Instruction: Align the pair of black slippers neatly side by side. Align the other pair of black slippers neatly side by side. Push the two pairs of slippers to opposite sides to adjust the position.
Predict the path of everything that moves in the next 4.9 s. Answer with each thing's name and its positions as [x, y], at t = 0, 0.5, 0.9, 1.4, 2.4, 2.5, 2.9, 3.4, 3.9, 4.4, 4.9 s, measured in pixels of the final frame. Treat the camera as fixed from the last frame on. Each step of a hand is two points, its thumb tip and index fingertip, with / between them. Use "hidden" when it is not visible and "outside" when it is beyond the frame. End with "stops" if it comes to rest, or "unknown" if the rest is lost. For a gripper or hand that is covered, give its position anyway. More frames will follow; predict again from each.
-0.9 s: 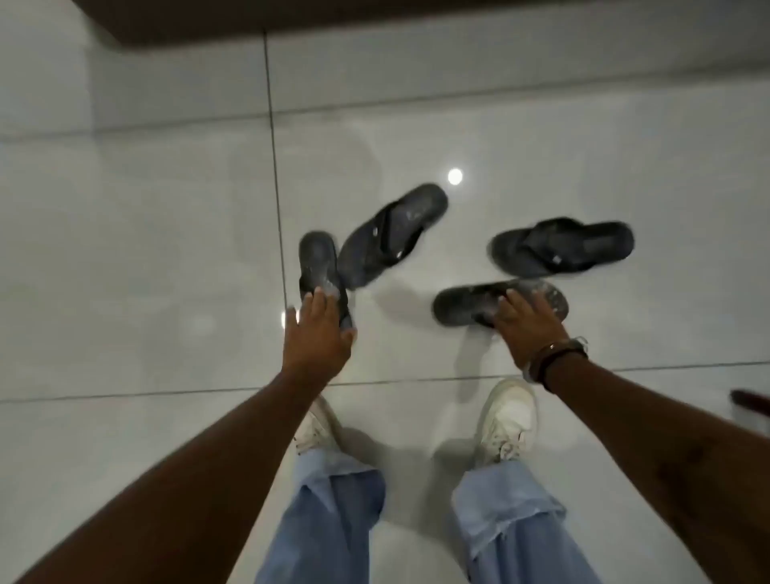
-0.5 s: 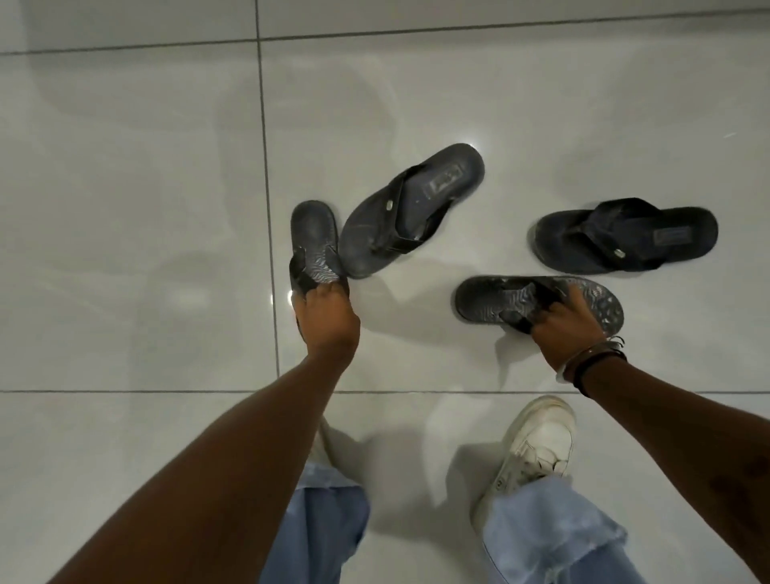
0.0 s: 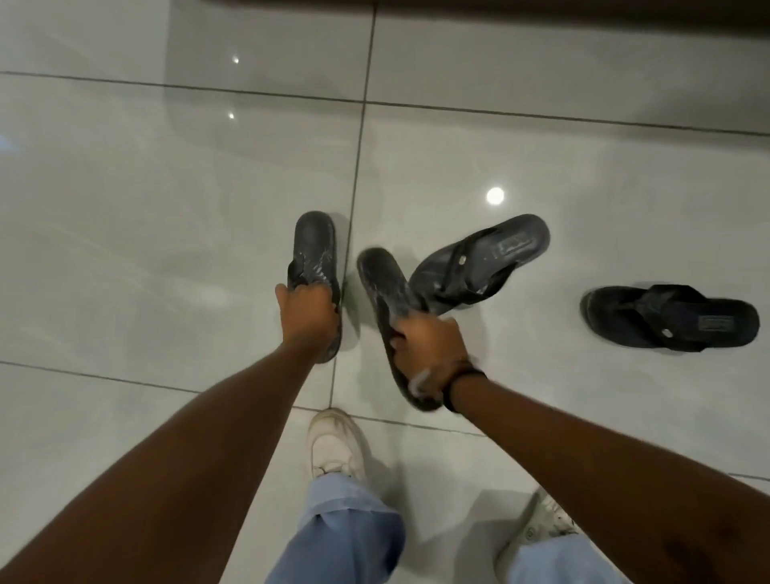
worn patterned black slipper: [315, 284] [303, 288] [305, 291] [305, 291] [301, 287] [299, 284] [311, 278] [330, 175] [333, 170] [339, 176] [339, 176]
worn patterned black slipper: [398, 328] [363, 282] [363, 278] [363, 278] [366, 285] [364, 286] [367, 283] [379, 186] [381, 180] stops
black slipper with heel logo: [479, 265] [479, 265] [479, 265] [503, 283] [532, 310] [532, 310] [532, 310] [532, 310] [532, 310] [532, 310] [578, 298]
black slipper with heel logo: [670, 318] [670, 318] [670, 318] [635, 319] [595, 327] [595, 327] [595, 327] [595, 327] [595, 327] [607, 331] [641, 319]
left hand: [323, 301]/[325, 305] [308, 306]/[313, 304] [488, 304]/[488, 285] [528, 307]/[526, 310] [355, 279]/[327, 281] [349, 287]/[328, 294] [338, 275]/[336, 277] [364, 157]/[347, 165] [373, 153]/[343, 159] [484, 238]/[472, 209] [491, 263]/[474, 237]
right hand: [395, 343]/[393, 339] [350, 295]/[345, 299] [579, 301]/[619, 297] [607, 319]/[608, 311] [430, 313]/[447, 269] [423, 315]/[441, 272] [438, 319]/[442, 273] [434, 326]/[443, 273] [436, 331]/[441, 278] [549, 313]/[577, 313] [604, 315]/[610, 312]

